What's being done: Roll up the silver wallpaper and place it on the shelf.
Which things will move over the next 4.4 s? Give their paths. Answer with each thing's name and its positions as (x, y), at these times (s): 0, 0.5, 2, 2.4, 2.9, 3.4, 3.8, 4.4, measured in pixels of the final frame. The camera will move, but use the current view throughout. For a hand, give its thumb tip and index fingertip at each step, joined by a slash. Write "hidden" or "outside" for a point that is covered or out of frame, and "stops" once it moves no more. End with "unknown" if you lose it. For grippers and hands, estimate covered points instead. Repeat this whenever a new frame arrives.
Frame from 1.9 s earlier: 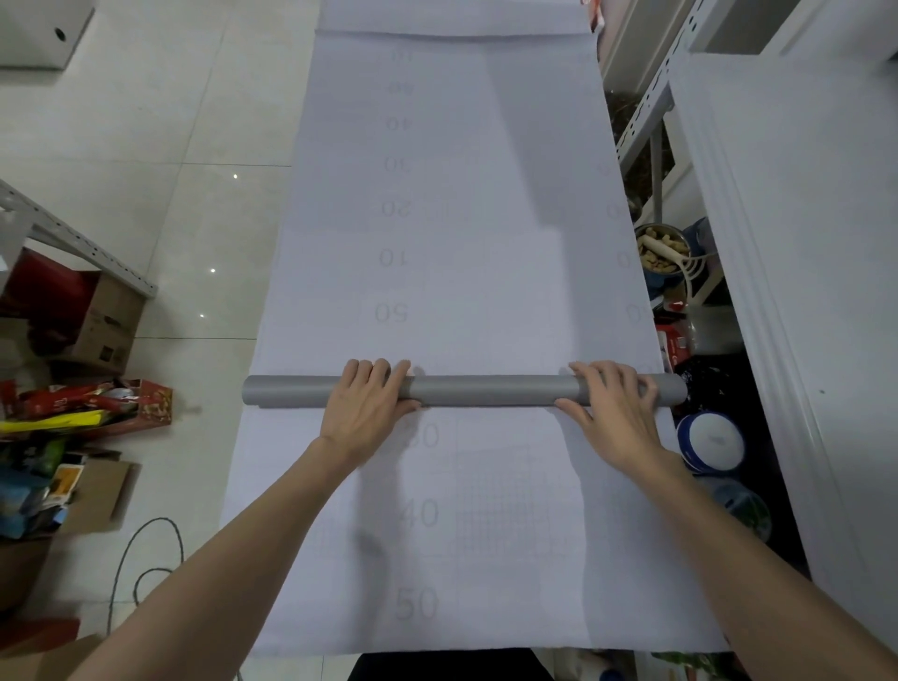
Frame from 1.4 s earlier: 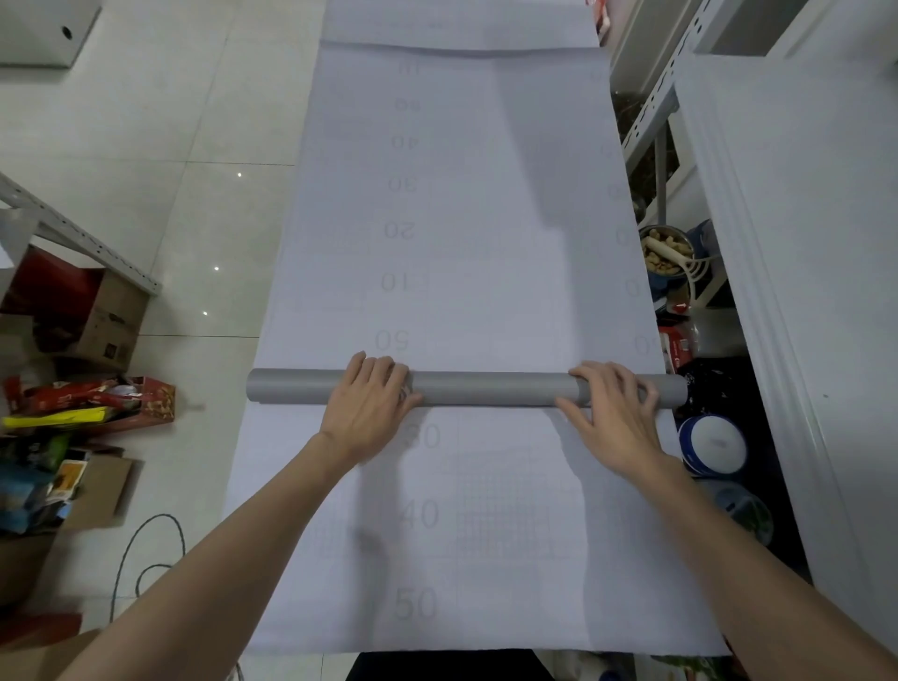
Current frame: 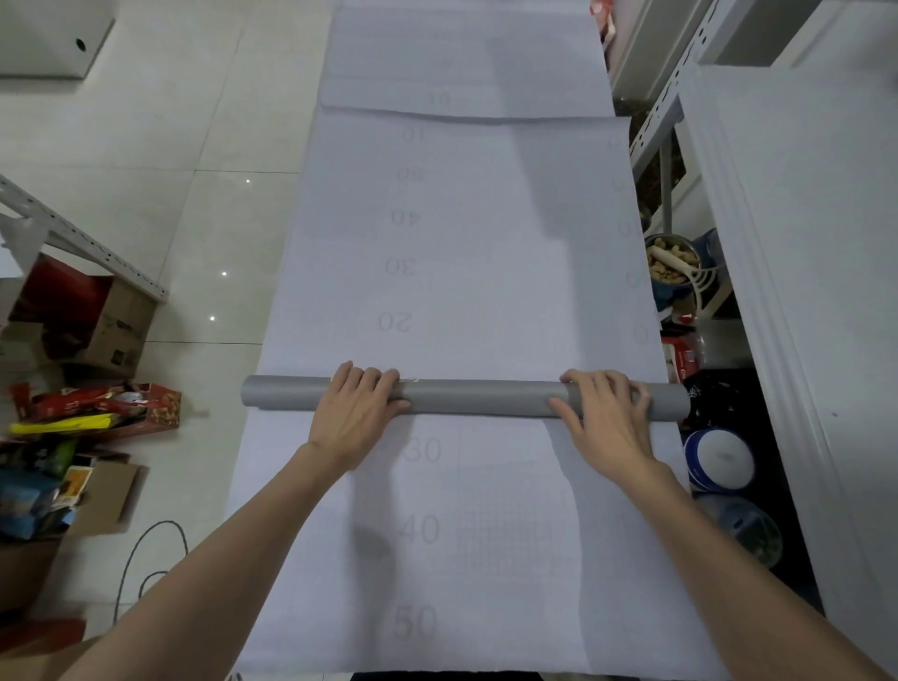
gray wallpaper with gold ornaments: (466, 397) (470, 400) (474, 416) (476, 416) (478, 416) (482, 404) stops
left hand: (407, 394)/(385, 381) (406, 416)/(389, 387) (419, 429)/(397, 396) (423, 430)/(400, 397) (424, 420)/(405, 399) (425, 415)/(397, 380) (421, 410)/(393, 381) (426, 419)/(397, 386)
right hand: (556, 397)/(570, 383) (546, 418)/(571, 386) (555, 436)/(581, 400) (563, 431)/(588, 397) (564, 425)/(591, 403) (565, 406)/(592, 391) (567, 409)/(583, 386) (559, 422)/(583, 390)

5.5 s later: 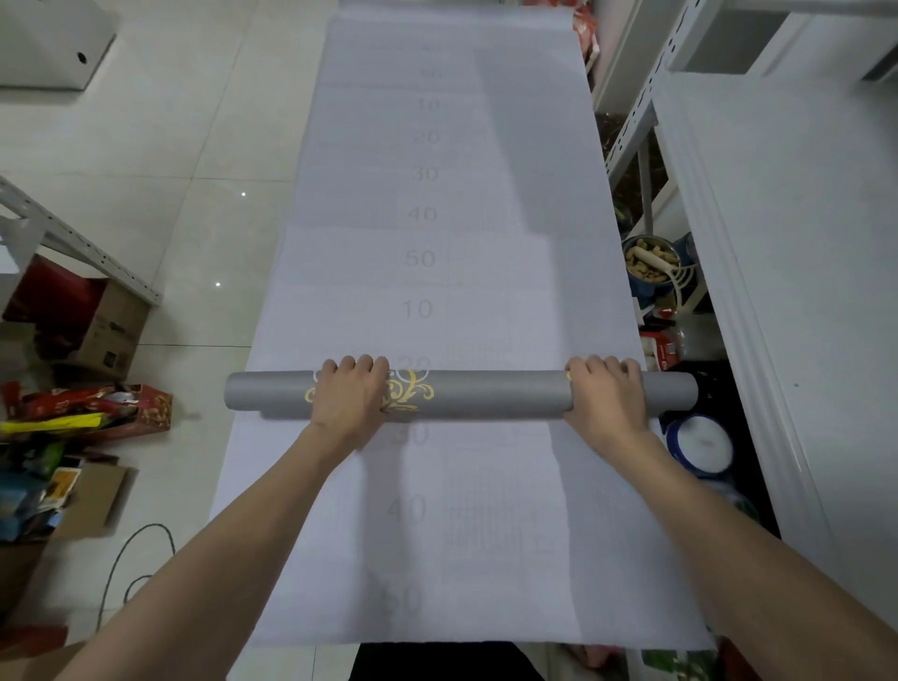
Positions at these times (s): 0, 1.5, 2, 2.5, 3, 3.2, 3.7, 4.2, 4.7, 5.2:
gray wallpaper with gold ornaments: (462, 392) outside outside outside outside outside outside outside hidden hidden
silver foil wallpaper: (452, 253) (452, 253) (452, 253) (452, 253) (452, 253) (452, 253) (437, 341) (465, 568) (465, 562) (464, 545)
left hand: (373, 427)/(366, 396) (711, 599)/(794, 594) outside outside (810, 642)/(783, 615) (556, 564)/(550, 545) (388, 628)/(382, 605) (373, 578)/(374, 547) (379, 573)/(376, 537) (377, 541)/(381, 525)
right hand: (576, 411)/(576, 386) outside outside outside outside (693, 645)/(688, 629) (542, 628)/(539, 626) (561, 553)/(554, 553) (562, 566)/(561, 541) (556, 563)/(565, 532)

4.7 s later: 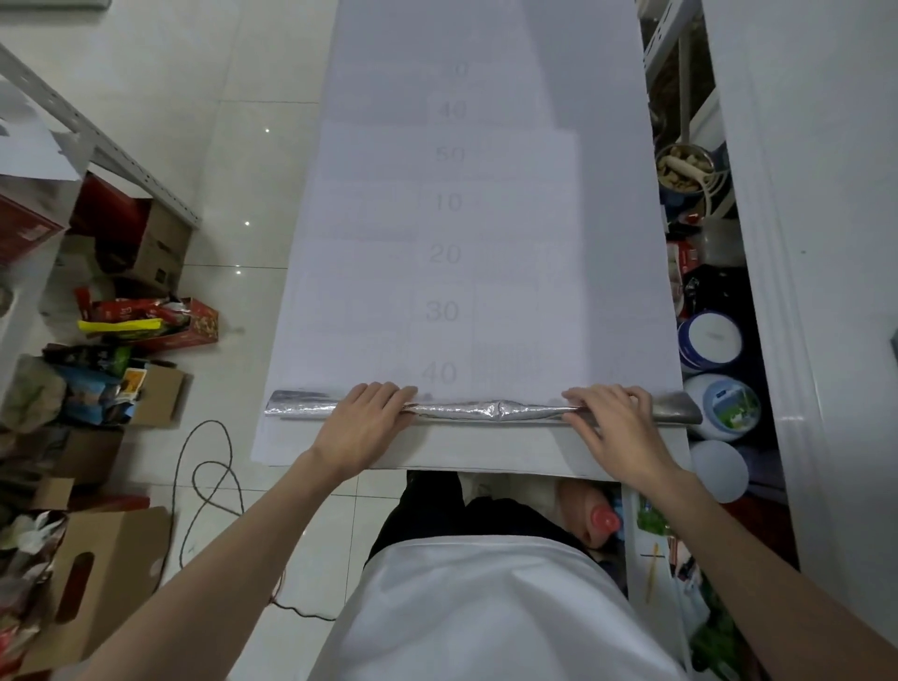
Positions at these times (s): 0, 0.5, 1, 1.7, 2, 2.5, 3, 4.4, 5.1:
silver foil wallpaper: (483, 410) (483, 398) (486, 369) (487, 335) (484, 316) (486, 287) (484, 272) (475, 266) (474, 268)
left hand: (410, 414)/(407, 390) (408, 389)/(412, 379) (421, 360)/(409, 348) (430, 340)/(415, 313) (435, 322)/(413, 302) (435, 301)/(417, 261) (429, 272)/(414, 251) (419, 251)/(400, 256) (421, 244)/(399, 253)
right hand: (568, 413)/(568, 399) (563, 415)/(572, 393) (570, 374)/(575, 355) (557, 337)/(579, 320) (553, 324)/(576, 296) (554, 298)/(576, 270) (558, 282)/(579, 258) (556, 256)/(572, 248) (560, 246)/(571, 250)

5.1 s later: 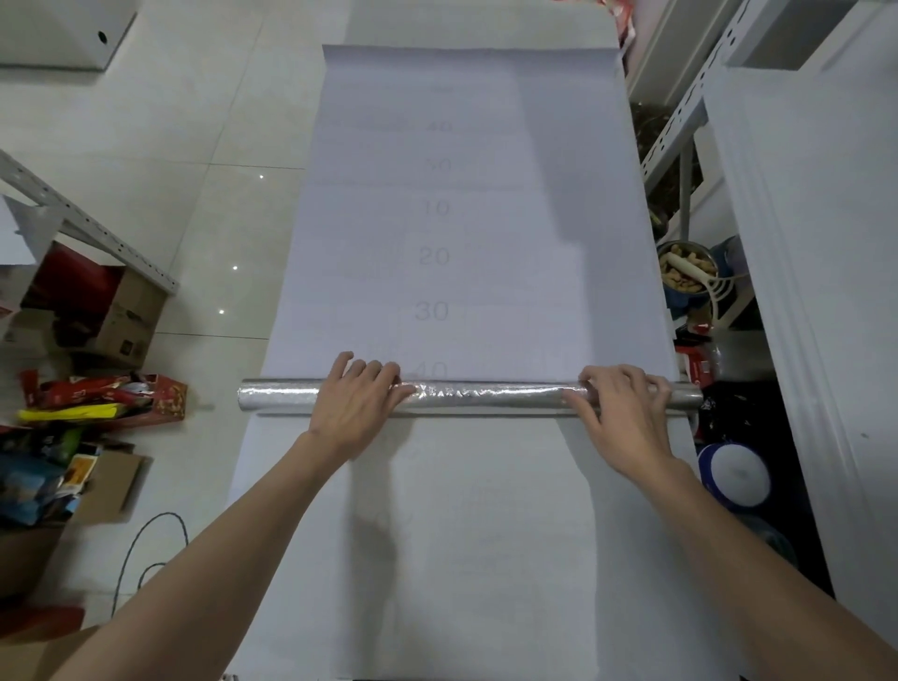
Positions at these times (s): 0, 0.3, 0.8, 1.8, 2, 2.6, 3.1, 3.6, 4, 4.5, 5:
silver foil wallpaper: (470, 397) (469, 404) (475, 410) (475, 450) (476, 467) (476, 481) (480, 491) (482, 476) (488, 475) (483, 472) (484, 480)
left hand: (410, 382)/(384, 384) (413, 412)/(388, 376) (405, 401)/(384, 394) (417, 474)/(391, 420) (407, 460)/(383, 444) (405, 490)/(379, 463) (416, 506)/(387, 458) (427, 495)/(388, 441) (418, 484)/(389, 452) (413, 477)/(388, 457) (411, 481)/(389, 463)
right hand: (570, 388)/(581, 388) (561, 413)/(583, 384) (572, 402)/(579, 395) (564, 471)/(584, 433) (573, 462)/(587, 449) (565, 505)/(588, 467) (572, 518)/(591, 471) (578, 503)/(604, 457) (590, 489)/(606, 457) (598, 479)/(610, 453) (607, 479)/(611, 461)

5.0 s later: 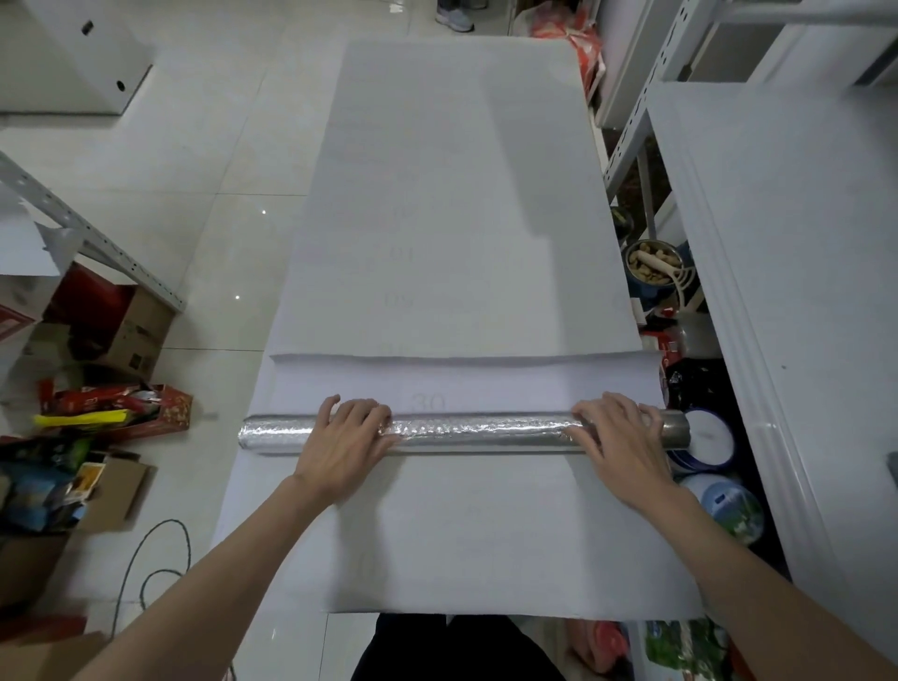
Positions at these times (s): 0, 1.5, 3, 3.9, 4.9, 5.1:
left hand: (399, 434)/(380, 423) (337, 473)/(345, 444) outside unknown
right hand: (573, 425)/(578, 414) (586, 447)/(584, 420) unknown

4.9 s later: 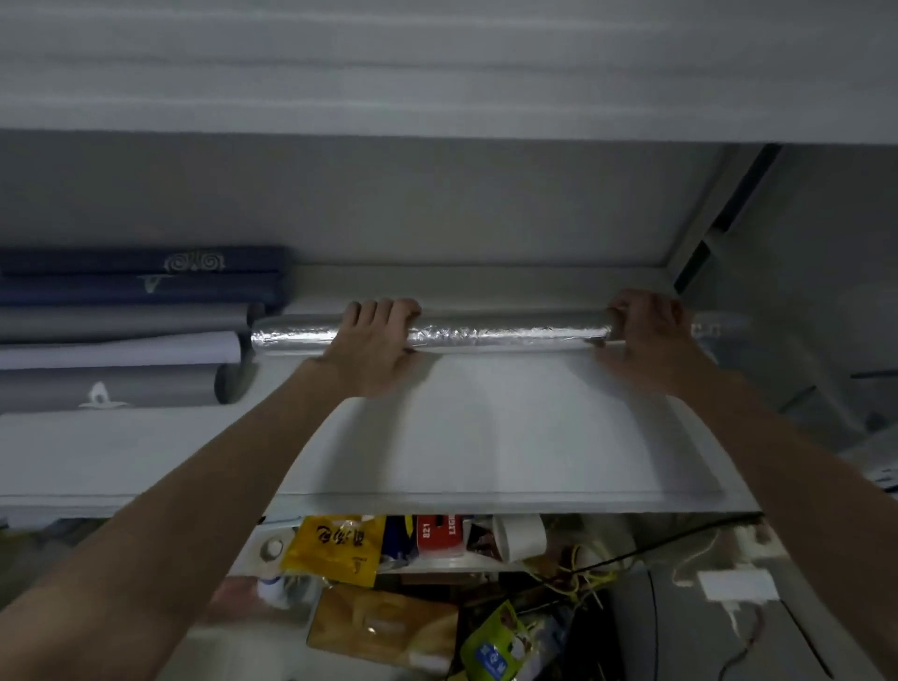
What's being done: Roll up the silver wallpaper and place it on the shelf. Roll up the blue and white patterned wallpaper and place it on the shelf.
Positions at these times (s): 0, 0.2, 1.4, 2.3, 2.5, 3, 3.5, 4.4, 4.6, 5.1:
silver foil wallpaper: (498, 333) (502, 310) (372, 294) hidden hidden hidden hidden hidden hidden hidden
left hand: (416, 354)/(404, 318) (434, 323)/(421, 298) outside outside outside outside outside outside outside outside
right hand: (595, 351)/(614, 316) (590, 326)/(601, 300) (266, 594)/(269, 577) outside outside outside outside outside outside outside

